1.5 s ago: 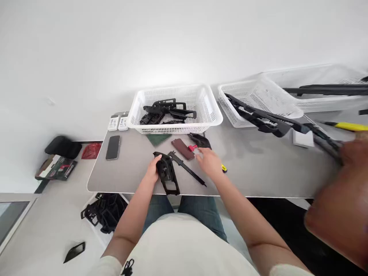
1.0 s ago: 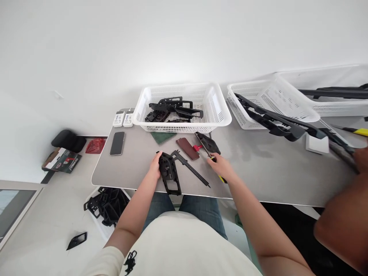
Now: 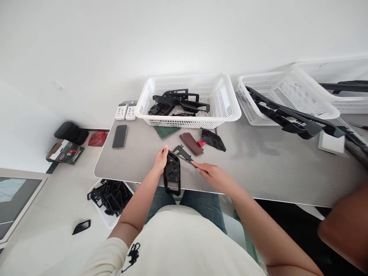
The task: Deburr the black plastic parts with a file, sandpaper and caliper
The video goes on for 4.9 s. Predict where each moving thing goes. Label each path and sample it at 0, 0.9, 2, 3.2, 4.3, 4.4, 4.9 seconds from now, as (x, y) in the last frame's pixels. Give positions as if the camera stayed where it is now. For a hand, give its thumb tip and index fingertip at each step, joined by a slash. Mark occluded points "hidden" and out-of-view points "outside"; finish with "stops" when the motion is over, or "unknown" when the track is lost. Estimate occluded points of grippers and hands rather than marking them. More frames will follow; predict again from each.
left hand: (168, 144)/(170, 152) (164, 140)/(166, 150) (170, 144)/(169, 152) (171, 146)/(172, 144) (170, 145)/(166, 145) (170, 145)/(168, 146) (176, 156)/(173, 146)

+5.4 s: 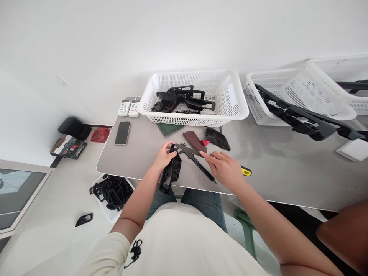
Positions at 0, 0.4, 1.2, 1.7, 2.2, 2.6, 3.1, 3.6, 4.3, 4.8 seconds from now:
black plastic frame part: (171, 170) (170, 170) (177, 166) (174, 153) (184, 148) (174, 141) (173, 141) (174, 141) (172, 141) (180, 145)
file with yellow-black handle: (210, 159) (209, 159) (197, 170) (196, 164) (211, 147) (204, 161) (187, 174) (189, 175) (193, 172) (202, 154)
left hand: (177, 153)/(175, 144) (177, 153)/(175, 144) (167, 139)/(165, 142) (154, 136)/(149, 140) (169, 149)/(167, 143) (162, 146)/(165, 143) (163, 148)/(165, 144) (163, 148)/(165, 145) (166, 148)/(162, 147) (166, 148)/(162, 149)
right hand: (206, 158)/(199, 153) (205, 158)/(198, 153) (193, 166)/(189, 159) (195, 161)/(193, 154) (207, 142)/(206, 136) (202, 162)/(198, 153) (188, 175)/(181, 165) (188, 174)/(181, 165) (189, 172)/(184, 162) (200, 154)/(201, 143)

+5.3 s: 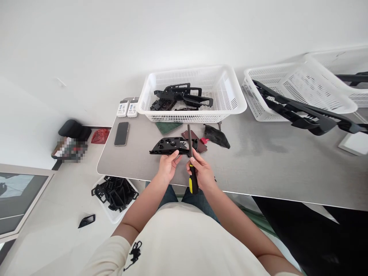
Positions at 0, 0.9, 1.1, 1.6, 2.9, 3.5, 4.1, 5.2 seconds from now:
black plastic frame part: (171, 146) (162, 145) (164, 145) (165, 146) (166, 145) (163, 146) (171, 148) (160, 146)
file with yellow-black handle: (191, 159) (196, 163) (197, 169) (197, 169) (193, 184) (191, 186) (200, 166) (201, 173)
left hand: (177, 149)/(175, 147) (161, 144)/(171, 146) (162, 146)/(172, 148) (164, 145)/(172, 148) (163, 144)/(167, 145) (165, 148)/(168, 147) (167, 145)/(169, 148) (168, 147)/(177, 148)
right hand: (190, 157)/(188, 146) (193, 165)/(189, 154) (195, 170)/(187, 160) (195, 169)/(186, 160) (189, 177)/(180, 168) (187, 178)/(179, 169) (199, 161)/(196, 152) (199, 173)/(190, 163)

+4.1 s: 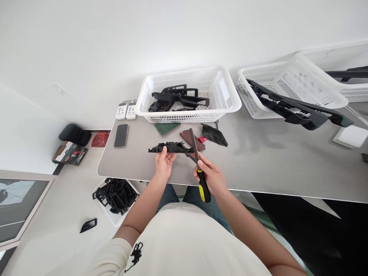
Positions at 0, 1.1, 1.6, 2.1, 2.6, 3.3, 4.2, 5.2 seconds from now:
black plastic frame part: (170, 148) (159, 147) (159, 147) (159, 147) (158, 147) (157, 148) (158, 146) (172, 149)
file with yellow-black handle: (199, 165) (200, 171) (200, 171) (207, 169) (200, 174) (200, 174) (201, 172) (193, 160)
left hand: (166, 145)/(168, 148) (167, 147)/(176, 148) (167, 146)/(174, 148) (171, 148)/(173, 148) (166, 146)/(171, 146) (166, 147)/(171, 146) (162, 145)/(169, 146) (180, 157)/(178, 151)
right hand: (198, 160)/(194, 151) (198, 172)/(189, 163) (198, 171)/(189, 162) (202, 167)/(196, 158) (199, 173)/(191, 163) (198, 174)/(190, 163) (196, 171)/(190, 162) (192, 157)/(187, 149)

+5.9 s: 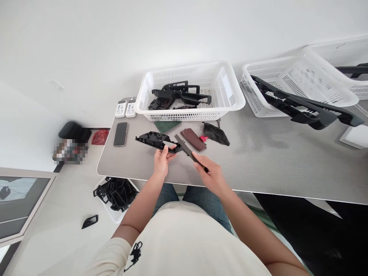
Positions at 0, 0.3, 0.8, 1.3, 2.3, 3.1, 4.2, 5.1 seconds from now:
black plastic frame part: (158, 141) (152, 140) (151, 140) (155, 140) (178, 144) (176, 140) (162, 138) (161, 137)
file with yellow-black handle: (199, 163) (199, 169) (205, 171) (198, 169) (191, 164) (196, 160) (197, 181) (197, 186)
left hand: (168, 144)/(169, 147) (166, 144)/(166, 144) (164, 143)/(164, 143) (163, 142)/(162, 143) (170, 148)/(168, 143) (169, 147)/(172, 148) (175, 146)/(174, 142) (172, 146)/(171, 143)
right hand: (194, 163)/(189, 152) (199, 171)/(189, 160) (200, 170)/(190, 159) (197, 171)/(187, 160) (189, 158)/(183, 150) (194, 157)/(189, 146) (193, 175)/(184, 165) (191, 176)/(183, 167)

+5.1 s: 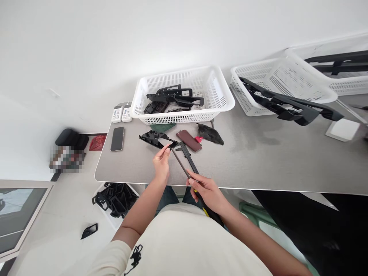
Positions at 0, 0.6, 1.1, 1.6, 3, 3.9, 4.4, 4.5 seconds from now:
black plastic frame part: (158, 140) (160, 141) (165, 143) (165, 145) (164, 142) (161, 144) stops
file with yellow-black handle: (195, 186) (195, 184) (199, 171) (198, 178) (204, 172) (198, 179) (197, 186) (199, 185)
left hand: (169, 148)/(168, 145) (170, 149)/(169, 145) (164, 149)/(162, 149) (167, 152)/(162, 153) (174, 152)/(167, 150) (162, 152)/(156, 151) (167, 154)/(157, 150) (166, 153)/(157, 150)
right hand: (188, 177)/(180, 168) (187, 176)/(181, 167) (196, 164)/(190, 155) (192, 170)/(186, 161) (205, 173)/(195, 163) (193, 172)/(183, 163) (190, 176)/(181, 168) (192, 175)/(183, 167)

